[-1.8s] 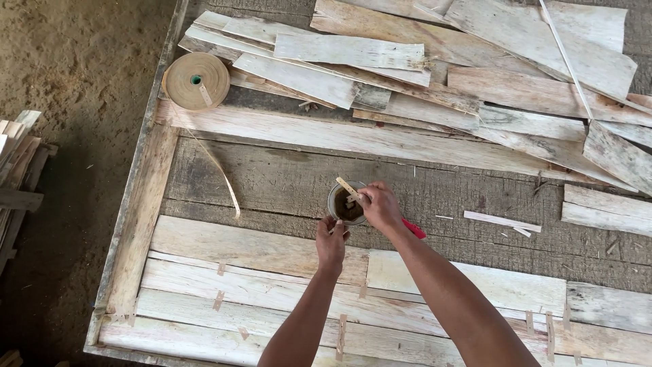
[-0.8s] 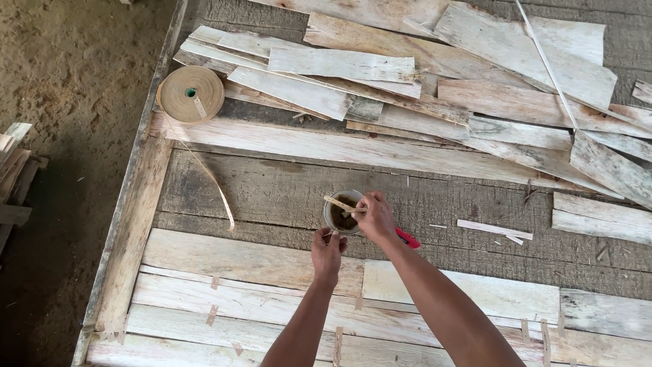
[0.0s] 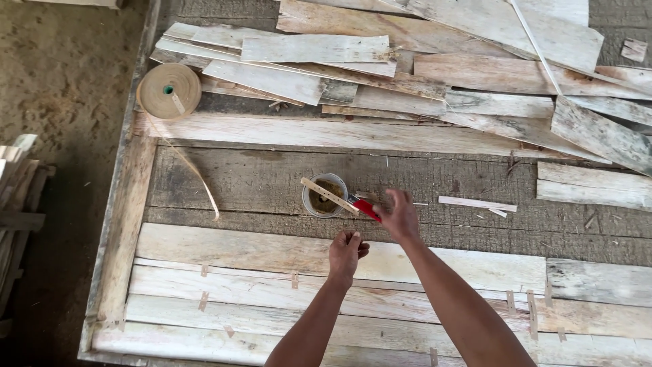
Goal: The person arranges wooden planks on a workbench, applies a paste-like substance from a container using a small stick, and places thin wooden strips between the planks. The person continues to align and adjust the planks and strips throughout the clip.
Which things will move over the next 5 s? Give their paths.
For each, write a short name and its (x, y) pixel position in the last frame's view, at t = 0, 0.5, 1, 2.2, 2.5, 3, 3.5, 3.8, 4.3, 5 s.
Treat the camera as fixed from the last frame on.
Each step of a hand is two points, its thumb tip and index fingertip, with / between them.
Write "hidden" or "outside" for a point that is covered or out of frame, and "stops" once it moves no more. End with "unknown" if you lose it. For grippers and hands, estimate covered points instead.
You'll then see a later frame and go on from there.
clear plastic cup of paste: (325, 196) (325, 196) (325, 196) (324, 195) (315, 197) (308, 206) (315, 227) (343, 277) (389, 315) (466, 330)
red utility knife: (366, 208) (393, 212) (357, 249) (309, 216) (310, 222) (305, 235) (316, 258) (342, 315) (395, 353) outside
thin tan perforated strip: (329, 196) (329, 196) (329, 196) (331, 196) (324, 196) (313, 204) (318, 227) (345, 277) (396, 312) (470, 325)
left hand: (356, 233)/(359, 236) (335, 276)/(338, 279) (276, 295)/(282, 313) (163, 324)/(144, 289) (174, 325)/(158, 287) (196, 335)/(188, 292) (249, 282)/(248, 267) (307, 294)/(304, 279) (371, 324)/(361, 317) (455, 341)/(445, 339)
right hand: (373, 206)/(386, 191) (384, 227)/(393, 217) (340, 254)/(351, 246) (295, 222)/(310, 213) (294, 228)/(309, 219) (290, 241)/(307, 228) (306, 259)/(315, 254) (330, 310)/(339, 306) (386, 351)/(395, 340) outside/(476, 358)

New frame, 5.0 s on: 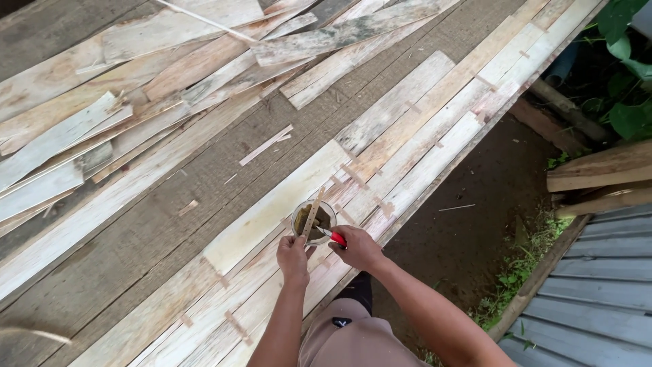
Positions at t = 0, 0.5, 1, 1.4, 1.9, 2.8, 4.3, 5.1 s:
clear plastic cup of paste: (314, 222) (370, 163) (401, 130) (443, 99) (510, 55) (522, 13) (514, 20) (514, 20)
red utility knife: (336, 238) (389, 183) (415, 152) (454, 119) (515, 79) (530, 38) (539, 17) (529, 18)
thin tan perforated strip: (312, 217) (368, 159) (398, 128) (439, 99) (505, 58) (516, 16) outside (535, 14)
left hand: (304, 235)/(300, 240) (362, 177)/(360, 183) (393, 145)/(391, 152) (439, 117)/(436, 123) (503, 71)/(499, 79) (513, 34)/(511, 40) (533, 12)/(534, 14) (541, 9)/(539, 13)
right hand: (332, 245)/(330, 232) (387, 185)/(382, 170) (417, 149)/(409, 137) (460, 114)/(451, 104) (528, 71)/(518, 62) (541, 27)/(529, 23) outside/(534, 8) (530, 8)/(528, 10)

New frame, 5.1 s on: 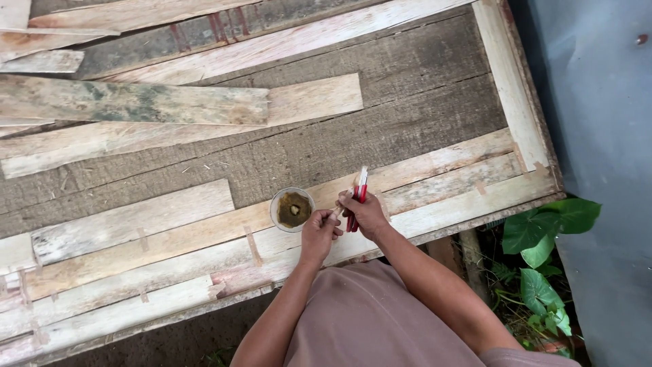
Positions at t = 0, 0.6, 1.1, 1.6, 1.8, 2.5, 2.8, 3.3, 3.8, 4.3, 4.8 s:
clear plastic cup of paste: (292, 209) (288, 211) (288, 214) (206, 236) (156, 248) (122, 272) (95, 272) (104, 270) stops
red utility knife: (360, 197) (310, 199) (306, 199) (228, 218) (190, 227) (166, 245) (176, 248) stops
thin tan perforated strip: (337, 210) (302, 205) (301, 203) (216, 226) (164, 239) (127, 266) (92, 260) (102, 262) stops
mold-stained thin wooden plank: (117, 102) (117, 102) (117, 102) (117, 102) (117, 102) (117, 102) (117, 102) (117, 102) (124, 100) (137, 76) (204, 160)
left hand: (334, 214)/(335, 214) (287, 220)/(271, 224) (283, 236)/(278, 233) (201, 259)/(198, 262) (147, 274)/(144, 276) (99, 299)/(98, 304) (94, 258)/(77, 256) (232, 164)/(220, 154) (242, 141)/(229, 132) (191, 123)/(192, 134) (168, 168)/(165, 163)
right hand: (339, 198)/(342, 196) (297, 215)/(306, 209) (298, 213)/(307, 207) (219, 232)/(219, 214) (177, 245)/(176, 222) (147, 264)/(158, 244) (209, 188)/(215, 171) (263, 132)/(260, 123) (250, 116)/(237, 81) (264, 84)/(261, 84) (344, 134)/(342, 131)

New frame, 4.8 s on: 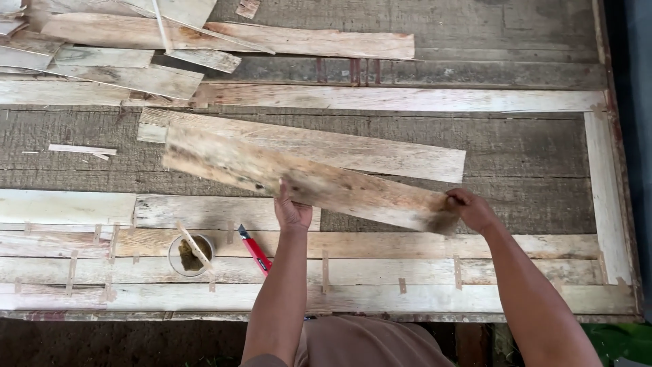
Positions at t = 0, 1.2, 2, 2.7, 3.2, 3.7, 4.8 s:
mold-stained thin wooden plank: (306, 180) (455, 215) (450, 217) (446, 217) (447, 216) (454, 213) (456, 210)
left hand: (285, 182)/(281, 176) (415, 231)/(414, 243) (438, 235)/(424, 202) (426, 227)/(415, 203) (423, 227)/(415, 202) (408, 228)/(416, 198) (412, 229)/(417, 201)
right hand: (448, 200)/(444, 196) (516, 235)/(503, 200) (507, 238)/(495, 207) (505, 227)/(492, 207) (497, 227)/(489, 203) (515, 228)/(493, 198) (510, 226)/(493, 199)

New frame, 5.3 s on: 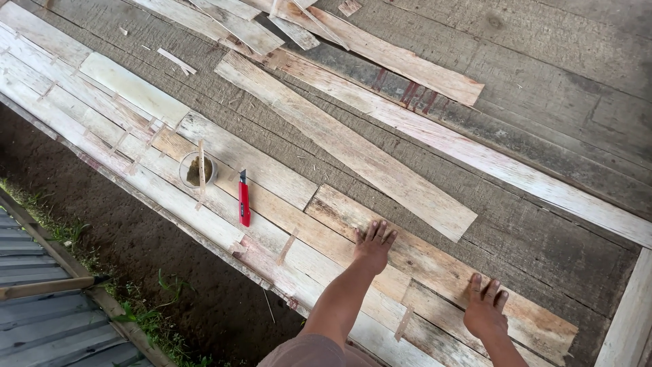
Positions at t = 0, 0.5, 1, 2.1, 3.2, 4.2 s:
left hand: (377, 255)/(395, 232) (381, 250)/(396, 232) (387, 260)/(396, 234) (389, 261)/(397, 236) (390, 263)/(396, 237) (412, 276)/(397, 237)

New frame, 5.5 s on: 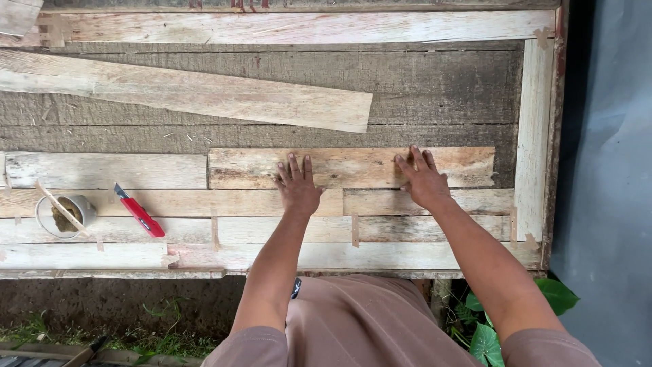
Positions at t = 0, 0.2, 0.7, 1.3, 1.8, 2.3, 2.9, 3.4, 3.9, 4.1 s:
mold-stained thin wooden plank: (351, 167) (352, 168) (352, 168) (354, 168) (354, 168) (357, 169) (357, 170) (370, 172) (378, 171) (377, 170)
left hand: (323, 189)/(306, 158) (321, 189)/(307, 158) (320, 189)/(307, 158) (321, 189)/(307, 159) (321, 190)/(308, 159) (319, 191)/(308, 158) (317, 191)/(308, 159) (331, 193)/(321, 163) (339, 192)/(332, 164) (336, 192)/(330, 164)
right hand: (403, 187)/(398, 159) (404, 187)/(399, 158) (402, 187)/(398, 158) (389, 216)/(385, 185) (387, 215)/(385, 185) (400, 195)/(398, 172) (384, 194)/(374, 158) (401, 197)/(389, 161) (411, 195)/(398, 159) (408, 195)/(397, 160)

